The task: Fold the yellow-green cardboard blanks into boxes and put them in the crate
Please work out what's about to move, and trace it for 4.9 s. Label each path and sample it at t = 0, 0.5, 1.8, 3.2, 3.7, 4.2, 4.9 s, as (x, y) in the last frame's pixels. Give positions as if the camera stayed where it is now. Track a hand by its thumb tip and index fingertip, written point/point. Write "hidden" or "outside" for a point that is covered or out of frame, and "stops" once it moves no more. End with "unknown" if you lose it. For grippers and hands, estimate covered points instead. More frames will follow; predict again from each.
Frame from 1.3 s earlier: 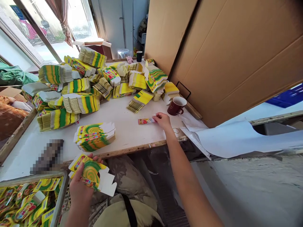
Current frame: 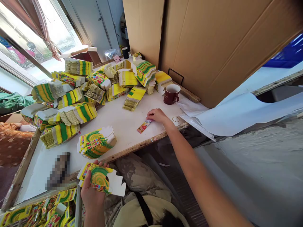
small pink and red snack packet: (144, 126) (144, 126) (142, 125) (153, 111) stops
yellow-green cardboard box blank: (101, 179) (102, 179) (103, 184) (81, 194) (85, 189) (93, 186) (105, 183)
left hand: (90, 169)/(95, 161) (90, 170)/(96, 161) (94, 170)/(99, 165) (81, 190)/(83, 190) (71, 188)/(81, 180) unknown
right hand: (146, 118)/(147, 119) (147, 118)/(147, 119) (143, 125)/(143, 123) (94, 194)/(95, 190) (100, 198)/(98, 184) unknown

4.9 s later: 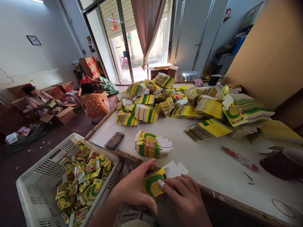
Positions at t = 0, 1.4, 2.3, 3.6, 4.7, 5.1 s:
yellow-green cardboard box blank: (158, 181) (161, 189) (120, 165) hidden hidden hidden
yellow-green cardboard box blank: hidden hidden hidden hidden (162, 148) (139, 155)
left hand: (158, 206)/(156, 163) (161, 205)/(161, 181) (112, 157)/(119, 156) (148, 156)/(151, 142) (157, 145)/(152, 140) (136, 152)/(145, 146)
right hand: (171, 188)/(163, 186) (166, 198)/(162, 190) (144, 174)/(149, 160) (156, 151)/(155, 146) (171, 155)/(172, 149) (147, 164)/(152, 159)

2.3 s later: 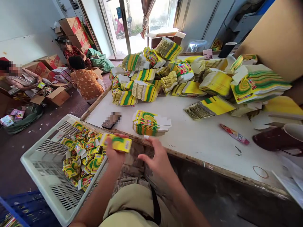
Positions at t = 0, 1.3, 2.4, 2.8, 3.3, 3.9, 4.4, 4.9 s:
yellow-green cardboard box blank: hidden hidden (159, 126) (135, 133) (135, 141) (146, 151) (152, 151) (149, 154)
left hand: (107, 137)/(115, 135) (144, 134)/(148, 121) (155, 123)/(150, 118) (132, 131)/(141, 124) (121, 142)/(138, 136) (145, 171)/(145, 136) (154, 168)/(150, 140) (148, 168)/(151, 145)
right hand: (141, 150)/(146, 138) (153, 128)/(152, 124) (168, 132)/(169, 126) (144, 142)/(149, 136) (137, 153)/(141, 144) (158, 157)/(149, 158) (157, 151)/(154, 144) (146, 158)/(150, 140)

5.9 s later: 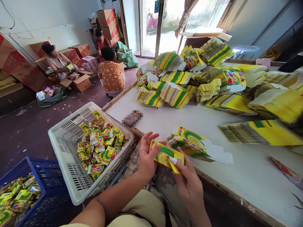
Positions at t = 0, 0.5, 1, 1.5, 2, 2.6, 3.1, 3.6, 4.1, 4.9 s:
yellow-green cardboard box blank: hidden hidden (196, 137) (192, 138) (163, 148) (155, 148) (157, 151) (173, 172) (182, 173) (167, 153)
left hand: (159, 146)/(154, 136) (161, 144)/(158, 143) (122, 129)/(116, 122) (161, 152)/(162, 143) (164, 148)/(169, 142) (152, 155)/(158, 143) (154, 138)/(154, 141) (173, 197)/(176, 162) (178, 185)/(183, 164) (161, 144)/(155, 134)
right hand: (174, 171)/(172, 159) (172, 167)/(176, 155) (205, 151)/(207, 144) (200, 143)/(202, 139) (175, 158)/(182, 150) (160, 165)/(158, 161) (165, 164)/(165, 160) (184, 180)/(175, 179) (179, 166)/(175, 153) (178, 167)/(182, 153)

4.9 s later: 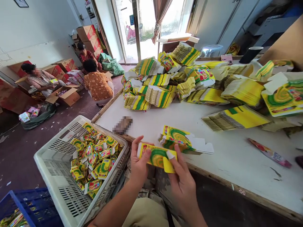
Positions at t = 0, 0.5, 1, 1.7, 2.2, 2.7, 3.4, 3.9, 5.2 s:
small pink and red snack packet: (270, 153) (270, 153) (270, 153) (270, 153) (270, 153) (270, 153) (270, 153) (265, 146) (210, 133)
yellow-green cardboard box blank: (180, 137) (180, 137) (180, 137) (180, 136) (141, 151) (138, 151) (155, 156) (159, 164) (150, 165)
left hand: (149, 149)/(143, 139) (143, 145)/(146, 148) (115, 139)/(110, 135) (140, 152)/(139, 143) (139, 149)/(146, 142) (139, 146)/(142, 144) (153, 150)/(150, 143) (157, 154)/(155, 149) (149, 152)/(150, 151)
right hand: (170, 168)/(170, 154) (161, 170)/(159, 164) (184, 151)/(189, 143) (186, 144)/(192, 139) (148, 165)/(153, 158) (141, 169)/(148, 161) (198, 161)/(199, 155) (271, 152)/(269, 151) (217, 144)/(214, 140)

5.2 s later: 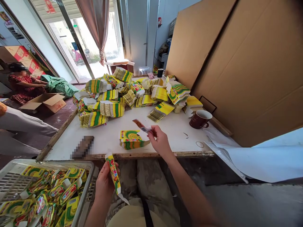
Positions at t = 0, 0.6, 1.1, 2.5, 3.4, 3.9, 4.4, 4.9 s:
small pink and red snack packet: (143, 127) (141, 135) (140, 133) (77, 132) (77, 132) (77, 132) (77, 132) hidden
yellow-green cardboard box blank: (114, 174) (115, 173) (116, 172) (123, 159) (134, 166) (132, 166) (131, 160) (127, 159)
left hand: (109, 162)/(112, 161) (112, 161)/(113, 161) (113, 162)/(114, 161) (115, 156)/(115, 151) (137, 179)/(131, 152) (134, 174)/(130, 151) (135, 169)/(127, 153) (126, 160)/(116, 148)
right hand: (149, 132)/(148, 130) (154, 133)/(149, 136) (151, 132)/(147, 134) (129, 162)/(125, 160) (134, 160)/(126, 156) (135, 165)/(129, 152) (138, 164)/(134, 155) (133, 168)/(133, 160)

